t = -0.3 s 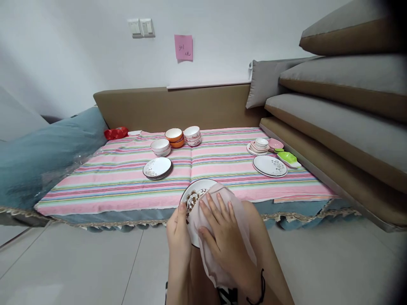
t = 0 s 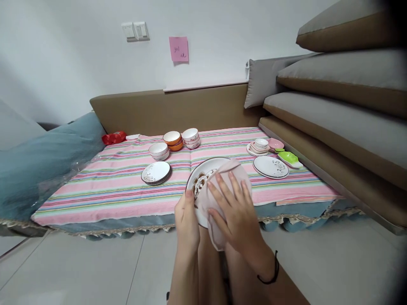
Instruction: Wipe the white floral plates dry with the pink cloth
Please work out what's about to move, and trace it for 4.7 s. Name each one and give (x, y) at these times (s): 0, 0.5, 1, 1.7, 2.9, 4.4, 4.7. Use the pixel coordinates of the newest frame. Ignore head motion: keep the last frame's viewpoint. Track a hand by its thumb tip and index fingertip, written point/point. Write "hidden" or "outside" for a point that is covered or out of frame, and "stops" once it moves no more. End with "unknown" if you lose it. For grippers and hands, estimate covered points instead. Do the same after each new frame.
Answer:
white floral plate: (211, 191) (204, 190) (204, 166) (210, 173) (209, 173) (210, 174) (211, 169)
pink cloth: (228, 199) (229, 193) (222, 172) (227, 175) stops
left hand: (190, 187)/(200, 182) (190, 186)/(195, 185) (193, 162)/(199, 163) (203, 166)/(208, 171) (197, 164)/(203, 174) (201, 168)/(201, 173) (206, 165)/(205, 164)
right hand: (212, 208)/(207, 183) (202, 196)/(200, 183) (201, 169)/(201, 159) (206, 171)/(208, 164) (203, 175)/(202, 169) (203, 174)/(202, 168) (207, 167)/(211, 160)

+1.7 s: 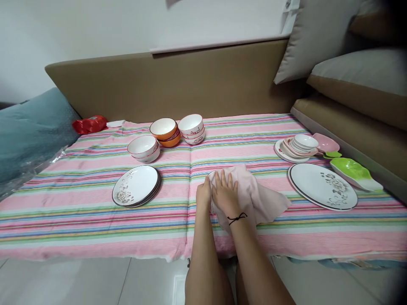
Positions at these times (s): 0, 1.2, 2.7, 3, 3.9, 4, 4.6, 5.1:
white floral plate: (219, 188) (218, 190) (219, 192) (222, 185) (215, 193) (214, 192) (209, 172) (211, 198)
pink cloth: (247, 195) (245, 195) (246, 194) (247, 195) (239, 200) (239, 199) (234, 197) (233, 200)
left hand: (208, 177)/(215, 184) (199, 175)/(207, 188) (206, 180)/(204, 189) (214, 179)/(211, 175) (204, 171)/(206, 174) (201, 169)/(206, 172) (191, 164)/(194, 165) (204, 174)/(206, 182)
right hand: (213, 185)/(216, 172) (209, 194)/(207, 182) (208, 191)/(207, 178) (215, 179)/(220, 166) (228, 171)/(241, 182) (231, 168)/(243, 181) (227, 169)/(228, 176) (224, 174)/(223, 171)

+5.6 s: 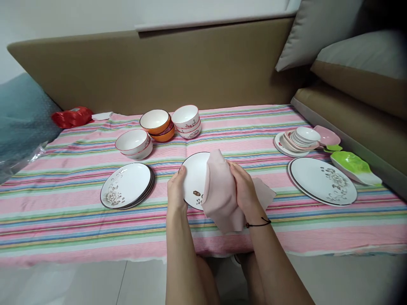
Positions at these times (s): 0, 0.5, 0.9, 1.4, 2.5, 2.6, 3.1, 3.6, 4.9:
white floral plate: (205, 181) (212, 203) (202, 177) (212, 212) (209, 181) stops
pink cloth: (228, 193) (232, 200) (229, 195) (232, 204) (228, 193) (228, 194) (227, 193) (235, 190) (236, 195)
left hand: (187, 165)/(191, 167) (206, 177)/(208, 186) (179, 165)/(186, 166) (211, 183)/(207, 195) (210, 184)/(191, 168) (212, 185)/(192, 168) (198, 172)/(189, 169) (192, 170)/(189, 169) (192, 170)/(187, 167)
right hand: (231, 165)/(223, 164) (219, 173)/(229, 184) (221, 172)/(230, 181) (212, 179)/(227, 187) (231, 166)/(235, 177) (232, 166)/(236, 176) (231, 169)/(236, 161) (208, 181)/(204, 165) (228, 167)/(234, 177)

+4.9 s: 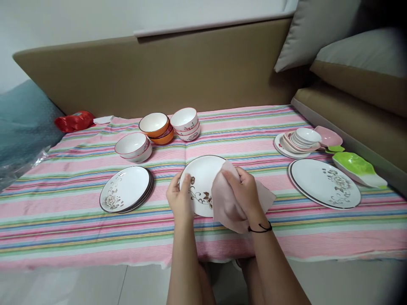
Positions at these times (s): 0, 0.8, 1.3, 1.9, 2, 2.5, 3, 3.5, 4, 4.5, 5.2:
white floral plate: (207, 186) (211, 215) (212, 212) (206, 182) (205, 180) (204, 177) (207, 179) (212, 196) (201, 178) (210, 189) (202, 188)
pink cloth: (234, 199) (233, 210) (234, 211) (232, 195) (231, 195) (230, 194) (232, 194) (233, 200) (231, 198) stops
left hand: (189, 174)/(185, 170) (209, 185)/(211, 191) (206, 185)/(206, 188) (185, 173)/(185, 173) (182, 174)/(183, 174) (181, 173)/(181, 173) (181, 170)/(186, 172) (193, 174)/(196, 178) (173, 170)/(180, 169) (186, 171)/(191, 176) (163, 169)/(182, 171)
right hand: (226, 171)/(232, 181) (213, 186)/(227, 192) (212, 190)/(228, 192) (221, 173)/(222, 173) (220, 175)/(221, 174) (213, 182)/(220, 169) (220, 175)/(223, 171) (225, 174)/(230, 182) (219, 175)/(229, 185) (224, 172)/(233, 182) (221, 174)/(225, 184)

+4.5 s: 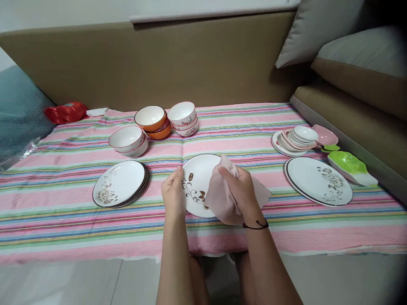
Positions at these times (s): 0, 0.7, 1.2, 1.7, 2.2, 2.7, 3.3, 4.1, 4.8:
white floral plate: (206, 186) (198, 183) (203, 202) (196, 171) (210, 202) (201, 179) (201, 175) (205, 204) (203, 181)
pink cloth: (228, 192) (229, 192) (229, 196) (227, 193) (229, 201) (227, 197) (227, 196) (227, 201) (227, 196)
left hand: (182, 167)/(187, 172) (158, 163)/(177, 166) (204, 181)/(205, 185) (170, 166)/(178, 163) (206, 178)/(207, 184) (180, 165)/(185, 165) (176, 166)/(186, 163) (197, 176)/(196, 189) (177, 165)/(183, 166)
right hand: (220, 168)/(229, 178) (217, 171)/(221, 181) (204, 182)/(222, 188) (208, 174)/(213, 176) (212, 179)/(224, 183) (213, 178)/(220, 175) (214, 173)/(218, 172) (207, 183)/(219, 187) (223, 165)/(236, 180)

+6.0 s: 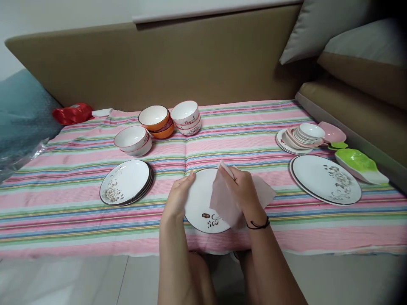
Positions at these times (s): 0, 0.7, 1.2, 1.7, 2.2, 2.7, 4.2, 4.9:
white floral plate: (209, 200) (207, 188) (212, 220) (214, 184) (214, 201) (202, 171) (206, 188) (206, 207)
left hand: (197, 172)/(202, 179) (185, 165)/(194, 170) (216, 185)/(215, 199) (191, 164)/(199, 169) (208, 174)/(209, 184) (171, 169)/(181, 162) (185, 169)/(194, 172) (185, 189)/(191, 201)
right hand: (222, 168)/(234, 183) (229, 167)/(228, 179) (211, 177)/(226, 193) (239, 161)/(236, 178) (221, 173)/(211, 166) (224, 165)/(226, 177) (226, 167)/(237, 182) (225, 191)/(222, 184)

